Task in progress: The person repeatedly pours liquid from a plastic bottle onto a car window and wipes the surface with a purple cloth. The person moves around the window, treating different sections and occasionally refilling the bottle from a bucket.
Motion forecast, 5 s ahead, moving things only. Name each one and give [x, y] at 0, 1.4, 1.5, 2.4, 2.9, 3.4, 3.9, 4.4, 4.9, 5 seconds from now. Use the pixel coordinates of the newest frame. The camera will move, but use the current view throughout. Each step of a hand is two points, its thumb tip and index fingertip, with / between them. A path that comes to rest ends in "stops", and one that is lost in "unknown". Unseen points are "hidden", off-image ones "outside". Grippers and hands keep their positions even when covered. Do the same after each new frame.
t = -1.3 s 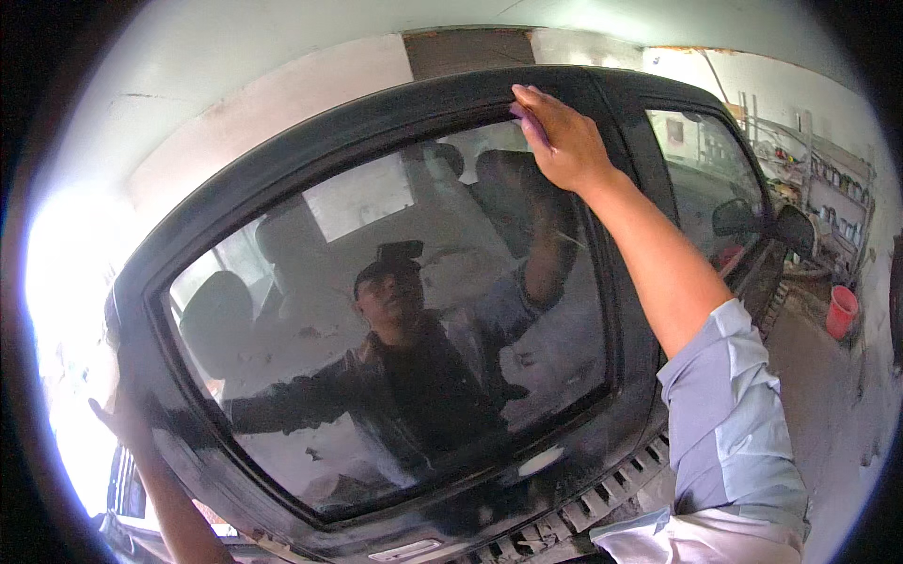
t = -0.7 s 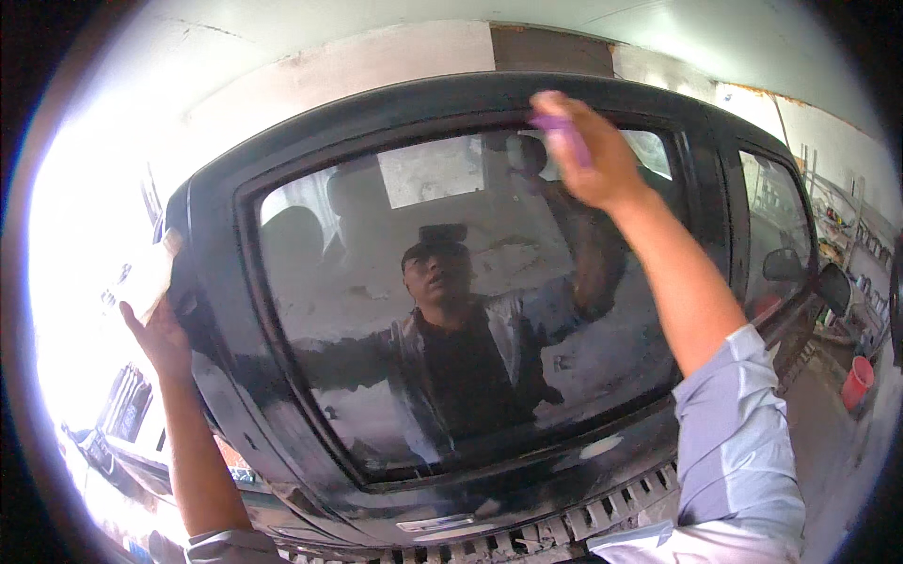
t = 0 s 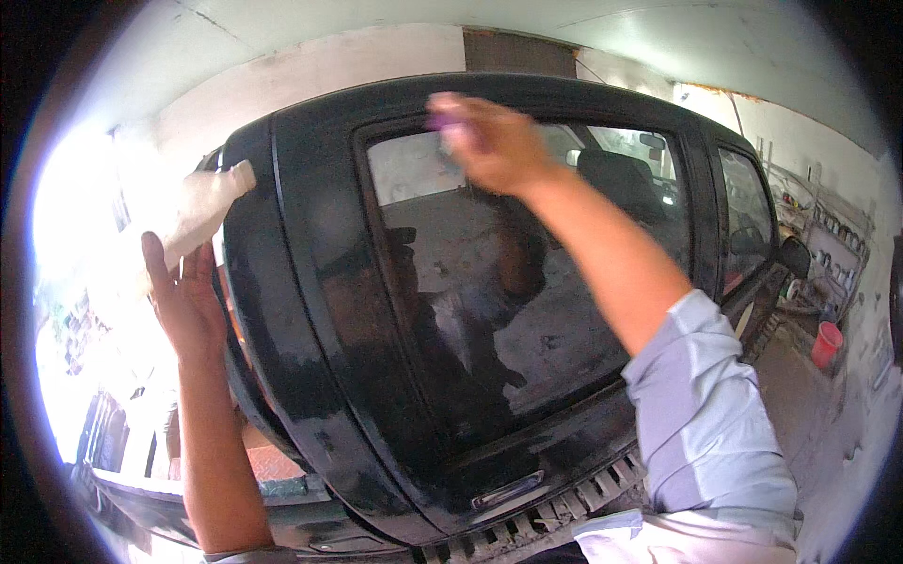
translucent plastic bottle: [190, 219] [194, 113] [193, 100] [198, 125] [186, 176] [178, 229] [156, 244] [121, 172] [193, 240] [208, 247]
purple sanding cloth: [454, 127] [303, 279] [290, 177] [296, 207] [311, 230] [326, 304] [315, 334] [284, 233] [380, 434] [324, 336]
left hand: [142, 238]/[161, 225] [193, 101]/[197, 105] [192, 97]/[198, 101] [179, 125]/[182, 120] [153, 177]/[161, 160] [158, 178]/[147, 191] [149, 242]/[148, 219] [132, 193]/[118, 199] [165, 199]/[152, 178] [178, 199]/[158, 185]
right hand: [434, 134]/[425, 101] [313, 265]/[310, 198] [306, 196]/[309, 130] [308, 231]/[296, 159] [320, 266]/[299, 195] [338, 325]/[299, 276] [326, 327]/[288, 281] [296, 250]/[272, 190] [369, 407]/[327, 384] [335, 343]/[291, 299]

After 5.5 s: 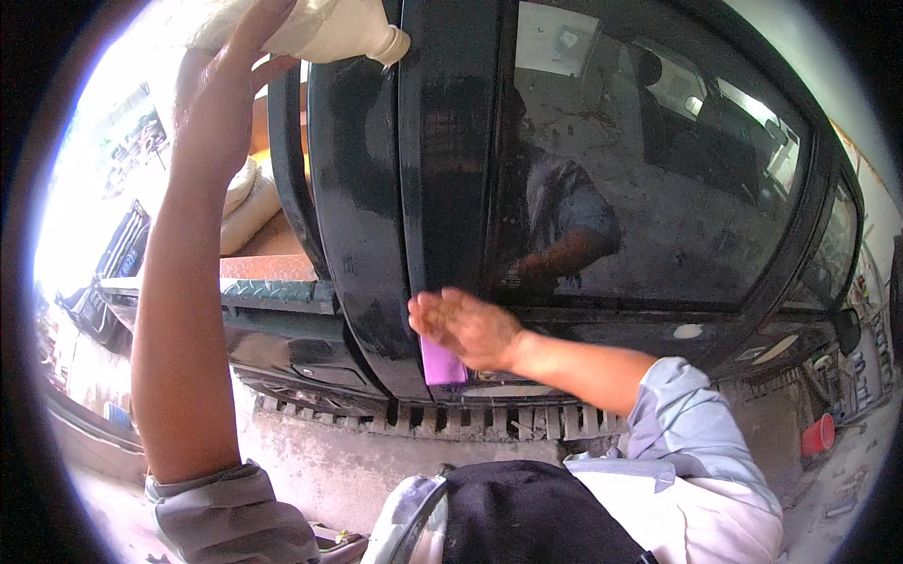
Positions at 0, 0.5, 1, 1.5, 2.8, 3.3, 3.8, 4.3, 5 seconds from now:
translucent plastic bottle: [289, 25] [285, 80] [266, 354] [280, 501] [291, 479] [295, 485] [288, 446] [279, 431] [325, 399]
purple sanding cloth: [443, 352] [448, 353] [444, 353] [426, 328] [401, 268] [428, 363] [443, 236] [427, 331] [493, 377]
left hand: outside [260, 35]/[252, 39] [236, 375]/[246, 346] [273, 514]/[276, 491] [277, 491]/[284, 471] [282, 494]/[290, 476] [270, 460]/[280, 441] [259, 444]/[270, 422] [288, 412]/[319, 383]
right hand: [442, 329]/[409, 305] [448, 333]/[413, 316] [441, 337]/[415, 326] [429, 312]/[401, 303] [408, 258]/[387, 252] [433, 347]/[411, 343] [446, 234]/[420, 203] [443, 308]/[416, 279] [501, 382]/[527, 326]

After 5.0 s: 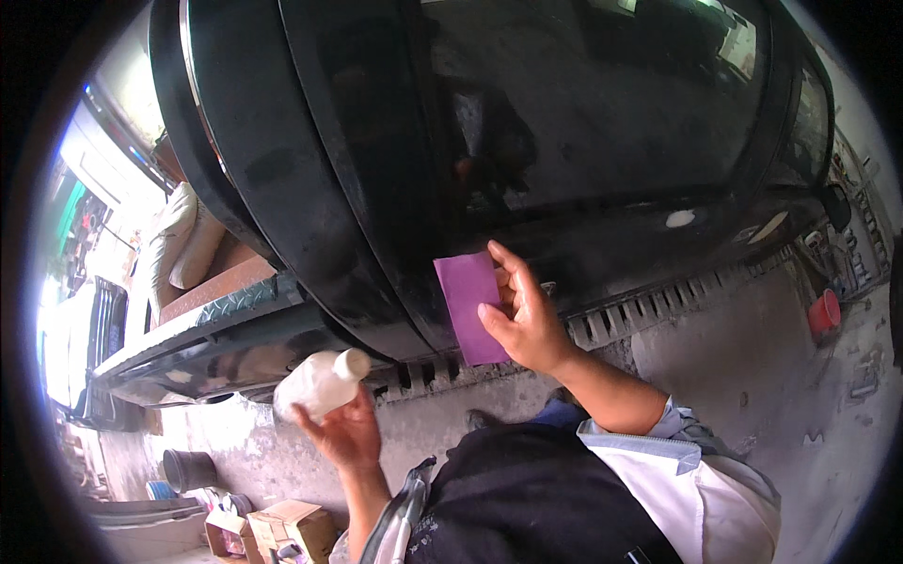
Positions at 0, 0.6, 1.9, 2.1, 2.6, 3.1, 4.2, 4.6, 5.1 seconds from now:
translucent plastic bottle: [319, 384] [494, 357] [744, 271] [757, 259] [774, 251] [770, 250] [772, 264] [776, 263] [768, 164]
purple sanding cloth: [470, 307] [536, 368] [403, 255] [404, 254] [373, 191] [336, 106] outside outside [363, 161]
left hand: [288, 409]/[309, 370] [485, 373]/[489, 337] [410, 249]/[395, 259] [407, 244]/[396, 251] [406, 245]/[397, 253] [351, 99]/[332, 110] outside outside [376, 153]/[361, 161]
right hand: [481, 311]/[490, 246] [559, 361]/[549, 336] [721, 288]/[733, 261] [737, 274]/[749, 247] [755, 263]/[766, 245] [750, 259]/[761, 244] [751, 260]/[764, 246] [756, 261]/[766, 240] [761, 197]/[748, 124]

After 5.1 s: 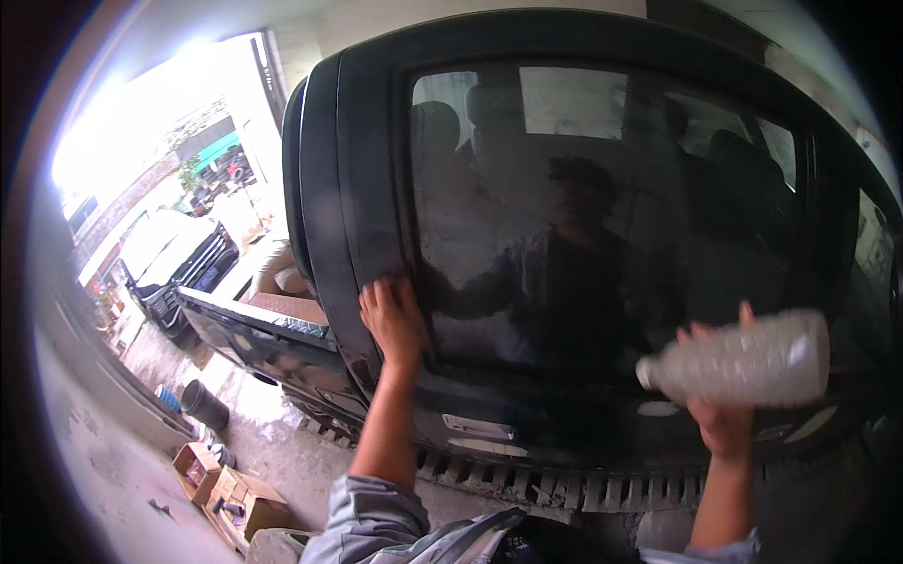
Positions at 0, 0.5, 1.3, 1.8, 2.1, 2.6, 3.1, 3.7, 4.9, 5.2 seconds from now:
translucent plastic bottle: [741, 362] [402, 63] [411, 187] [643, 247] [756, 376] [784, 513] [787, 515] [776, 541] [746, 546] outside
purple sanding cloth: [394, 285] [376, 246] [390, 371] [399, 423] [330, 349] [384, 80] [518, 60] [372, 58] [504, 16] [651, 28]
left hand: [403, 283]/[393, 284] [405, 187]/[388, 187] [425, 353]/[416, 354] [387, 383]/[387, 387] [309, 343]/[301, 332] [402, 86]/[372, 65] [519, 73]/[502, 41] [367, 62]/[365, 54] [567, 41]/[558, 26] [714, 72]/[707, 56]
right hand: [699, 405]/[742, 309] [360, 84]/[389, 16] [380, 221]/[412, 124] [562, 324]/[572, 268] [733, 401]/[759, 348] [774, 513]/[779, 508] [779, 510]/[791, 508] [766, 530]/[772, 531] [732, 548]/[738, 546] [738, 560]/[741, 563]

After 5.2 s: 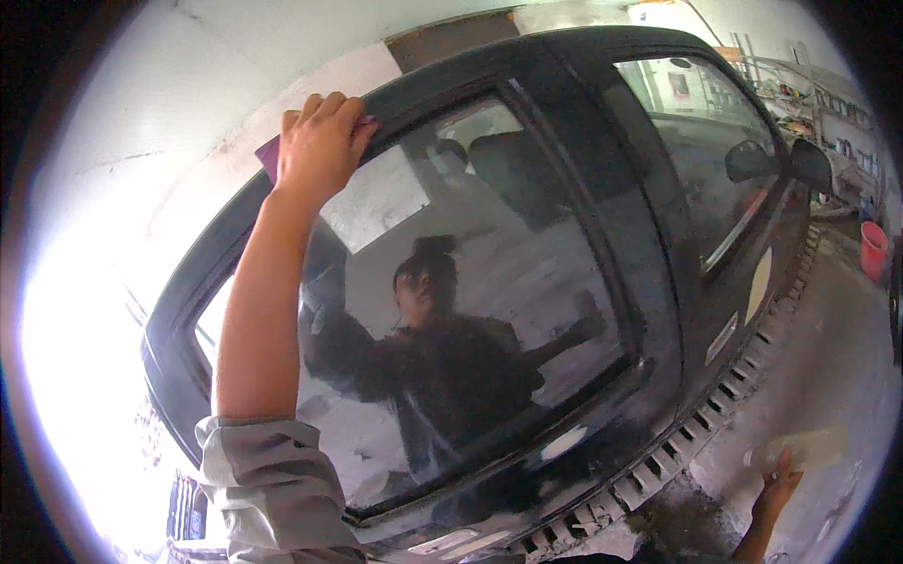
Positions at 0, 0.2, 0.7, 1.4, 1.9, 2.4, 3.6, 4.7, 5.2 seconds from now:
translucent plastic bottle: [797, 451] [810, 451] [827, 427] [759, 60] outside outside outside [698, 53] [665, 16]
purple sanding cloth: [289, 148] [359, 92] [385, 85] [245, 123] [408, 97] [472, 64] [562, 110] [588, 143] [563, 135]
left hand: [370, 126]/[356, 116] [442, 84]/[429, 74] [456, 81]/[443, 66] [236, 117]/[228, 98] [419, 102]/[394, 79] [479, 78]/[473, 49] [571, 129]/[554, 82] [602, 158]/[579, 110] [573, 148]/[553, 101]
right hand: [786, 456]/[795, 448] [800, 452]/[805, 447] [815, 432]/[819, 429] [749, 82]/[730, 56] outside outside outside [695, 51]/[678, 23] [668, 10]/outside

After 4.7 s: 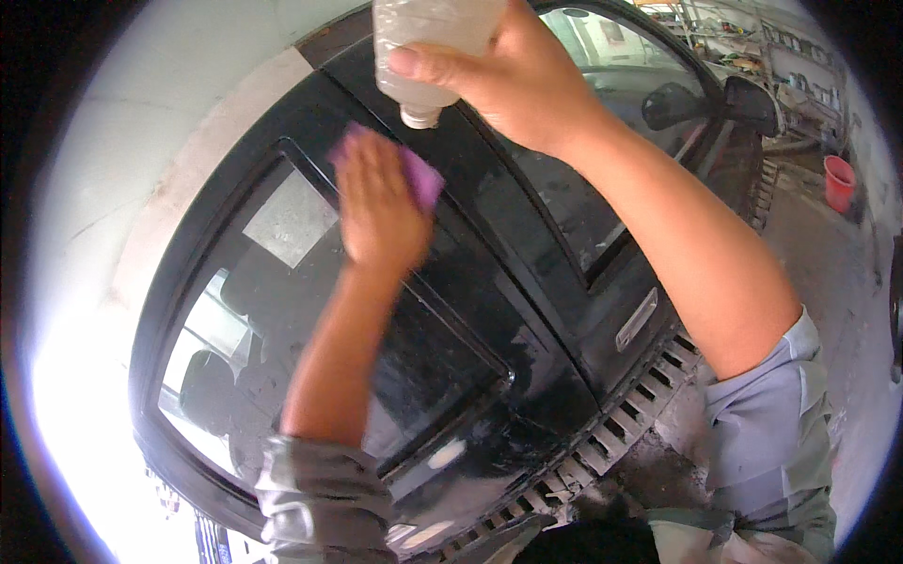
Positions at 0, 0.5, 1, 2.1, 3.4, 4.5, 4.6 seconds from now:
translucent plastic bottle: [430, 39] [355, 20] [324, 30] [553, 124] [620, 188] [750, 303] [751, 307]
purple sanding cloth: [399, 169] [370, 171] [397, 234] [471, 308] [485, 281] [541, 347] [541, 352]
left hand: [422, 180]/[382, 136] [387, 179]/[349, 140] [415, 243]/[368, 207] [462, 317]/[455, 274] [495, 289]/[457, 257] [557, 346]/[518, 344] [552, 343]/[511, 341]
right hand: [398, 51]/[404, 6] [320, 28]/outside [279, 36]/outside [515, 190]/[512, 147] [590, 253]/[574, 206] [759, 277]/[747, 286] [766, 284]/[755, 293]

